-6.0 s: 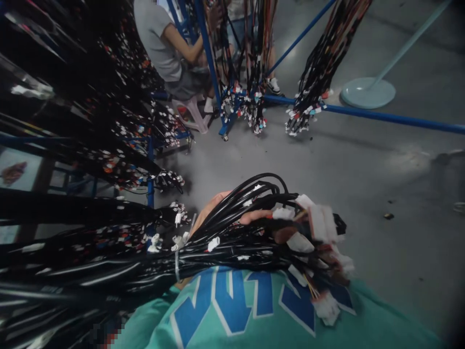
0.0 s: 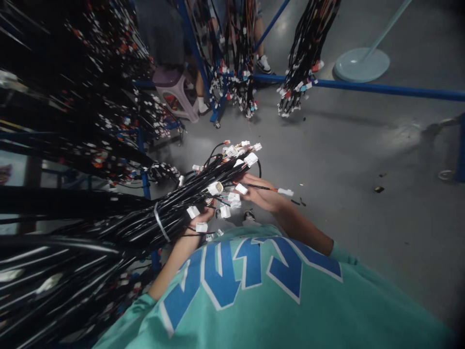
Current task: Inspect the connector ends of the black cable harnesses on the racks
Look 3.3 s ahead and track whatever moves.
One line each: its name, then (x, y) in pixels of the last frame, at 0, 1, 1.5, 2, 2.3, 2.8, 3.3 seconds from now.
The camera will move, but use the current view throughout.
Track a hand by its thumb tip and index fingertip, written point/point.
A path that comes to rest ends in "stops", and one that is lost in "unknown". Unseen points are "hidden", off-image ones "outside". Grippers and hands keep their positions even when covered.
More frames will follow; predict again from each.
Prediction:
tied bundle of black cables with white connectors: (171, 215) (167, 216) (166, 215) (166, 213) (164, 214) (162, 228) (139, 249)
right hand: (242, 179)/(236, 177) (222, 177)/(209, 181) (229, 171)/(220, 178) (223, 207)/(221, 201) (218, 201)/(212, 198) (205, 209)/(202, 207) (204, 232)/(203, 228)

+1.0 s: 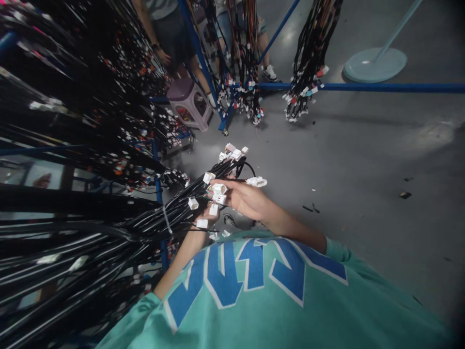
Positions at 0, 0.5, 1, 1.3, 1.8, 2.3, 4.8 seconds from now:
tied bundle of black cables with white connectors: (173, 214) (173, 215) (174, 214) (173, 215) (171, 229) (150, 249) hidden
right hand: (224, 180)/(212, 183) (231, 174)/(223, 182) (226, 209)/(225, 204) (221, 204)/(215, 200) (210, 212)/(207, 209) (210, 234)/(209, 231) outside

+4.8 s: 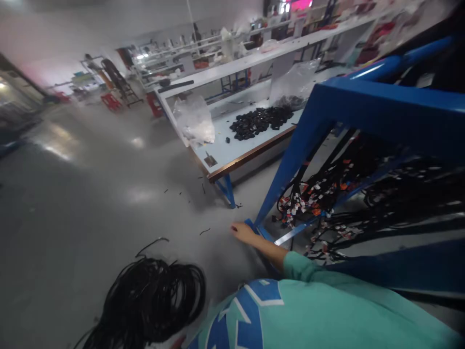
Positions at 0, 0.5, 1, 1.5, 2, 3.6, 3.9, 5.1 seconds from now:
black cable harness with colored connectors: hidden hidden (355, 204) (355, 204) outside (403, 109) (404, 106) outside

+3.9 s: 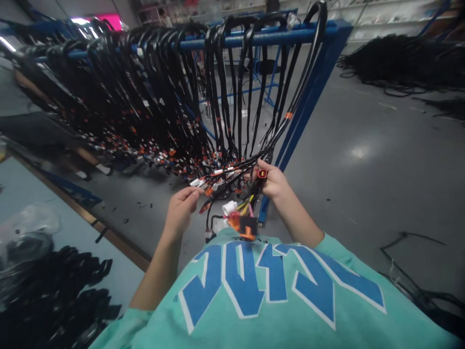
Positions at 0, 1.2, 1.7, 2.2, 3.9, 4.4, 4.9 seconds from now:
black cable harness with colored connectors: (274, 114) (274, 114) (274, 114) (274, 114) (246, 114) (255, 126) (256, 144)
right hand: (255, 162)/(251, 162) (260, 158)/(257, 163) (260, 161)/(258, 163) (265, 168)/(267, 170) (240, 96)/(243, 103) (241, 123)/(244, 123) (242, 158)/(242, 166)

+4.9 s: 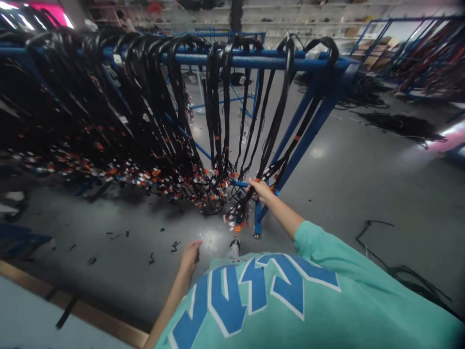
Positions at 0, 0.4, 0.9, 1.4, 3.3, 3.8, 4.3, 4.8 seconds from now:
black cable harness with colored connectors: (264, 163) (275, 170) (291, 164) (299, 174) (305, 153) (300, 151) (296, 147) (294, 149)
right hand: (249, 177)/(250, 185) (261, 160)/(258, 176) (279, 140)/(268, 166) (286, 161)/(267, 176) (258, 210)/(245, 212) (255, 200)/(244, 187) (261, 187)/(257, 180) (269, 176)/(268, 174)

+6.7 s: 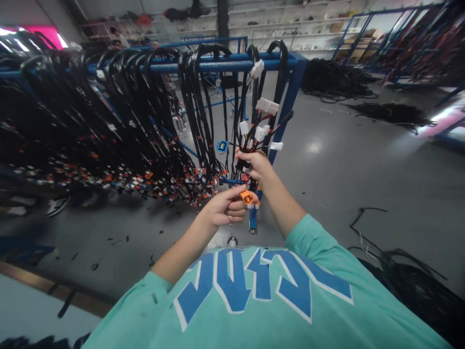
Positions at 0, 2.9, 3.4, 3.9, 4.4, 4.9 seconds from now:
left hand: (246, 185)/(254, 200) (240, 207)/(237, 222) (240, 208)/(238, 223) (241, 209)/(237, 224) (242, 215)/(237, 227) (215, 226)/(216, 228)
right hand: (236, 153)/(237, 149) (230, 172)/(229, 170) (230, 172)/(231, 172) (233, 173)/(229, 167) (234, 179)/(230, 176) (240, 193)/(233, 193)

